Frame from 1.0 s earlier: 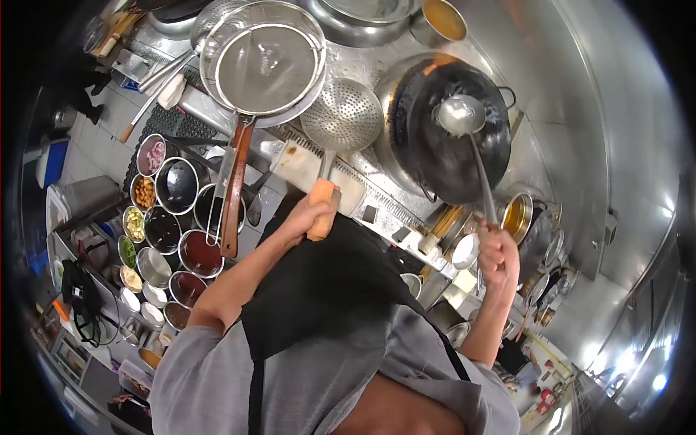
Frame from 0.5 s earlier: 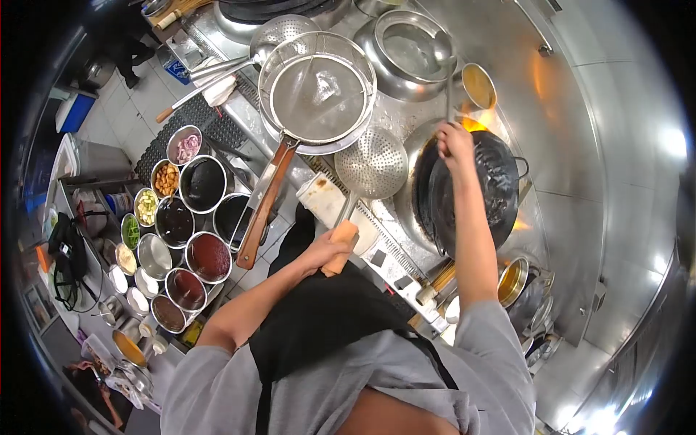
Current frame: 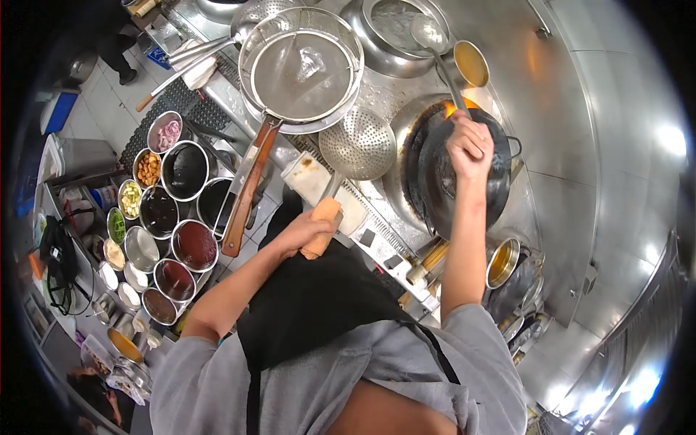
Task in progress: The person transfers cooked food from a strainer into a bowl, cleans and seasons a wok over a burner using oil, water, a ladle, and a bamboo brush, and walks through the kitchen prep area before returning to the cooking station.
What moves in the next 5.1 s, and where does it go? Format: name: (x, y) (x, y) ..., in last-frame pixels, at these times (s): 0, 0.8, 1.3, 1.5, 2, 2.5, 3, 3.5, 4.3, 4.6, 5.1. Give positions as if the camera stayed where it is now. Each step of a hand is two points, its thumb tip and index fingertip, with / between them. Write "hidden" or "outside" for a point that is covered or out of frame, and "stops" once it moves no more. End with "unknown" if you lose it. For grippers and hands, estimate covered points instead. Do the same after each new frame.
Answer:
long steel ladle with wooden grip: (439, 60) (418, 53) (449, 117) (433, 190) (409, 268) (430, 330) (471, 336) (447, 227) (355, 210) stops
folded orange cloth: (322, 225) (319, 221) (333, 176) (329, 170) (330, 192) (332, 242) (304, 280) (272, 278) (271, 325) (265, 361) outside
perforated steel skimmer: (356, 149) (359, 145) (378, 112) (377, 105) (373, 122) (361, 158) stops
left hand: (334, 226)/(337, 217) (329, 220)/(333, 210) (342, 181)/(343, 174) (338, 176)/(337, 167) (340, 196)/(338, 187) (341, 242)/(339, 233) (311, 276)/(313, 266) (278, 277)/(280, 269) (276, 327)/(267, 317) (265, 360)/(264, 356) outside
right hand: (476, 122)/(469, 113) (420, 80)/(424, 84) (462, 161)/(459, 154) (446, 248)/(445, 243) (392, 315)/(391, 310) (404, 360)/(405, 355) (435, 364)/(438, 359) (388, 303)/(392, 299) (347, 258)/(344, 258) (329, 255)/(327, 254) (281, 273)/(282, 271)

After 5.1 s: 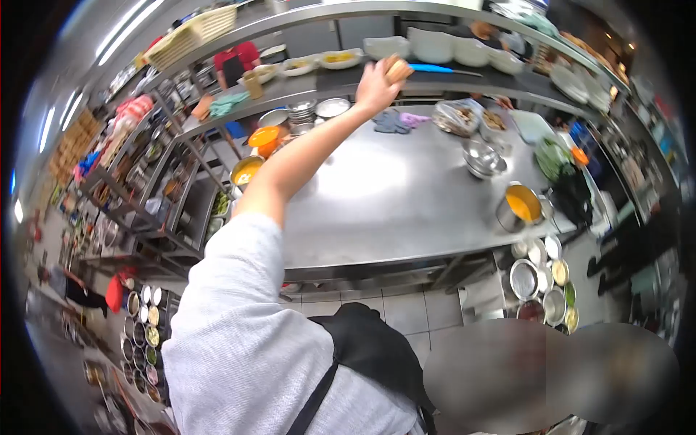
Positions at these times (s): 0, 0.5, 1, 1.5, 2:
folded orange cloth: (397, 72) (361, 68) hidden hidden hidden
left hand: (404, 86)/(388, 65) (382, 168)/(381, 154) (281, 309)/(295, 307) (214, 340)/(220, 330) (169, 334)/(178, 333)
right hand: (456, 385)/(453, 384) (427, 330)/(425, 330) (350, 287)/(353, 290) (254, 307)/(258, 305) (224, 304)/(228, 303)

